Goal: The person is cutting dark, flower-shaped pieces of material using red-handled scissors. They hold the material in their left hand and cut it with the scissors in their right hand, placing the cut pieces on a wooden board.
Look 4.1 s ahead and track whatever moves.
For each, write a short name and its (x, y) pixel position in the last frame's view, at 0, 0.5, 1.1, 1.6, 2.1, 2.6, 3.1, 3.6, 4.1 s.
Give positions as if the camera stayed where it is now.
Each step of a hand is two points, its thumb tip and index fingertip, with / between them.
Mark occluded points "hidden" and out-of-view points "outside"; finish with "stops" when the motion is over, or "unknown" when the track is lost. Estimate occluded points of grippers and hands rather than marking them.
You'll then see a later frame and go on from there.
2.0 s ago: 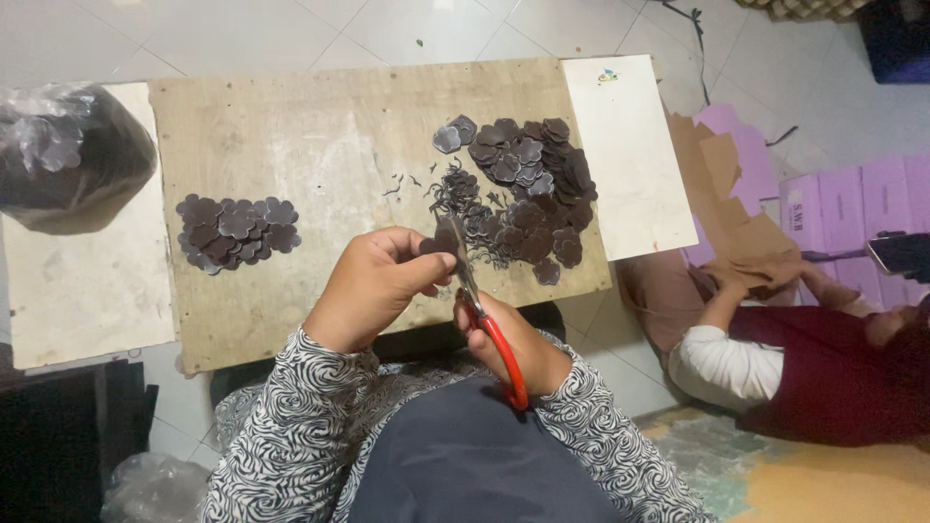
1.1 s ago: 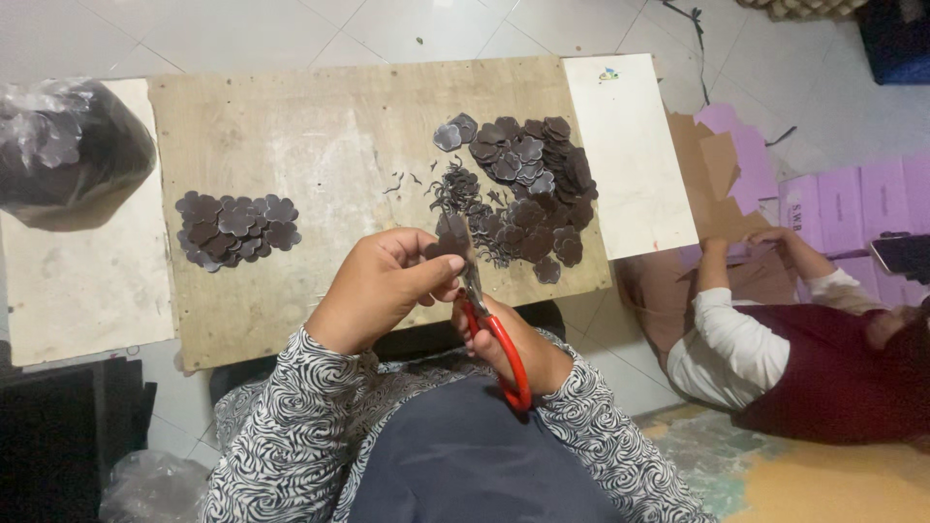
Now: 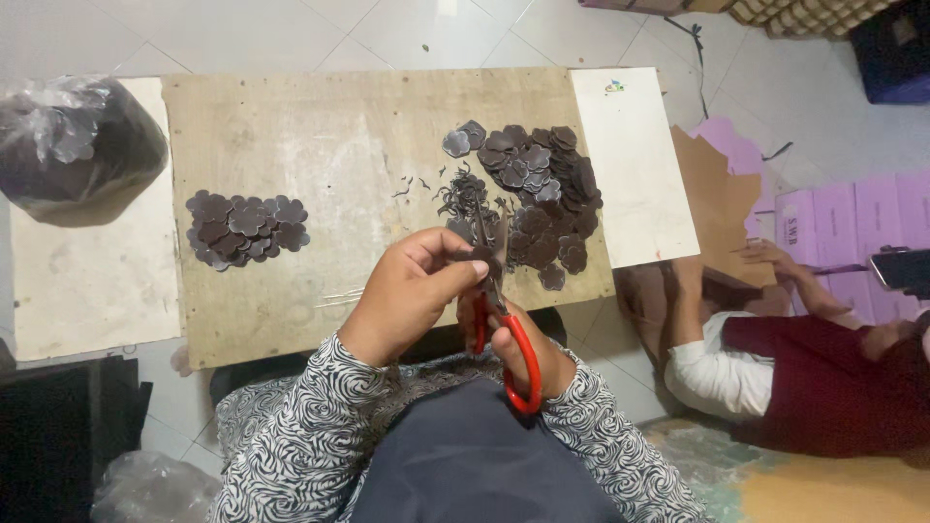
dark flower-shaped piece: (480, 266) (478, 268) (478, 261) (478, 260) (476, 259) (462, 254) (460, 247) stops
left hand: (476, 267)/(474, 266) (474, 270)/(477, 270) (478, 262)/(476, 264) (474, 260)/(476, 264) (475, 258)/(476, 259) (457, 250)/(460, 248) (459, 246)/(464, 252) stops
right hand: (503, 336)/(464, 326) (512, 343)/(462, 311) (494, 319)/(473, 321) (509, 333)/(462, 314) (493, 313)/(472, 323) (486, 311)/(476, 330) (484, 320)/(463, 325) (482, 310)/(464, 325) (484, 307)/(469, 332)

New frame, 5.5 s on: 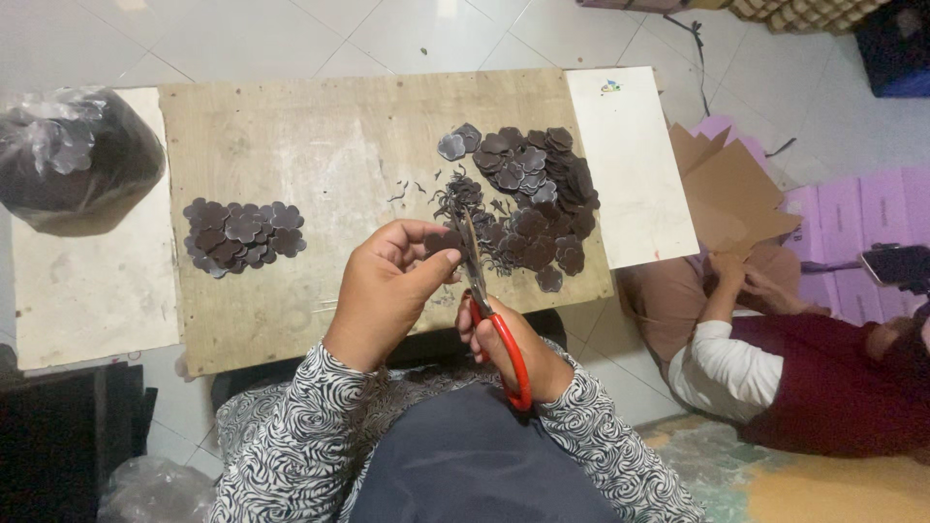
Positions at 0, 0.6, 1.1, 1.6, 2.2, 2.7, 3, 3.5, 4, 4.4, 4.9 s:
left hand: (452, 256)/(450, 234) (454, 255)/(450, 236) (451, 257)/(447, 235) (448, 254)/(439, 223) (451, 265)/(438, 225) (450, 263)/(435, 224) (449, 263)/(433, 223) (444, 261)/(434, 215) (449, 262)/(436, 217) (453, 259)/(438, 220) (456, 258)/(443, 224)

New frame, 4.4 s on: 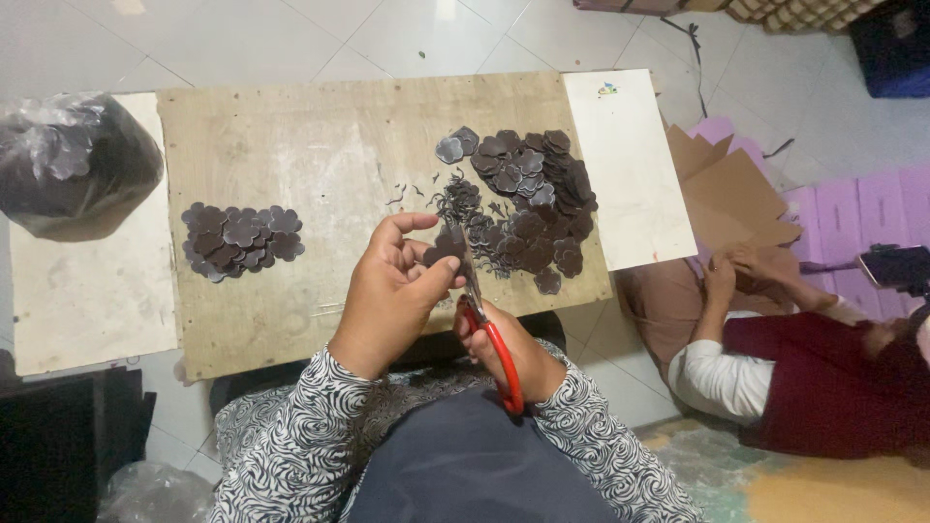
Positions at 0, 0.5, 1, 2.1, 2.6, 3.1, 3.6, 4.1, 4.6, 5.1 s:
dark flower-shaped piece: (445, 250) (451, 248) (450, 248) (436, 246) (462, 267) (462, 267) (453, 267) (448, 268) (438, 263) (434, 249)
left hand: (452, 262)/(436, 223) (454, 261)/(441, 228) (454, 259)/(438, 228) (443, 254)/(444, 253) (461, 270)/(459, 273) (462, 271)/(457, 277) (455, 270)/(452, 278) (447, 273)/(444, 277) (441, 265)/(436, 272) (436, 253)/(434, 257)
right hand: (479, 336)/(462, 337) (489, 342)/(465, 335) (487, 330)/(469, 338) (495, 342)/(457, 330) (496, 342)/(456, 325) (491, 338)/(459, 328) (491, 334)/(474, 339) stops

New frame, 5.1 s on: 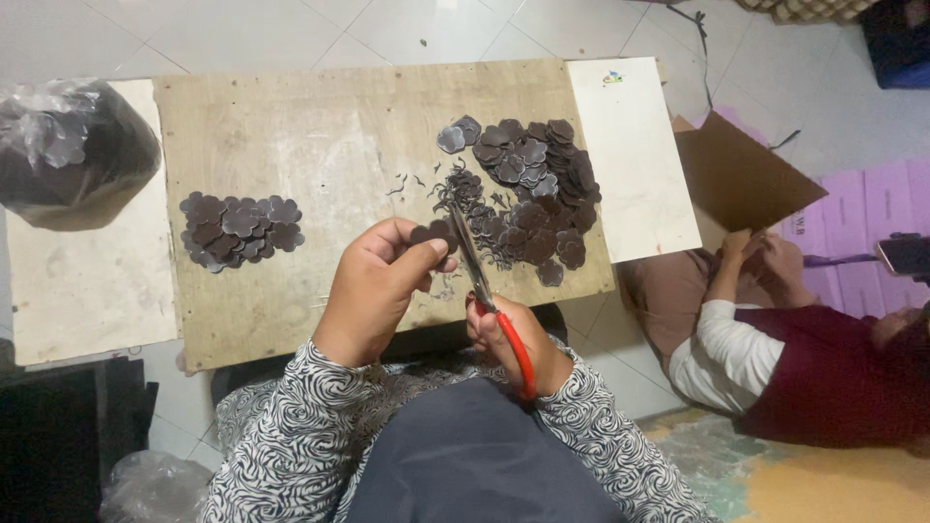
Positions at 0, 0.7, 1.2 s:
left hand: (436, 245)/(435, 248) (447, 250)/(449, 247) (441, 260)/(448, 218)

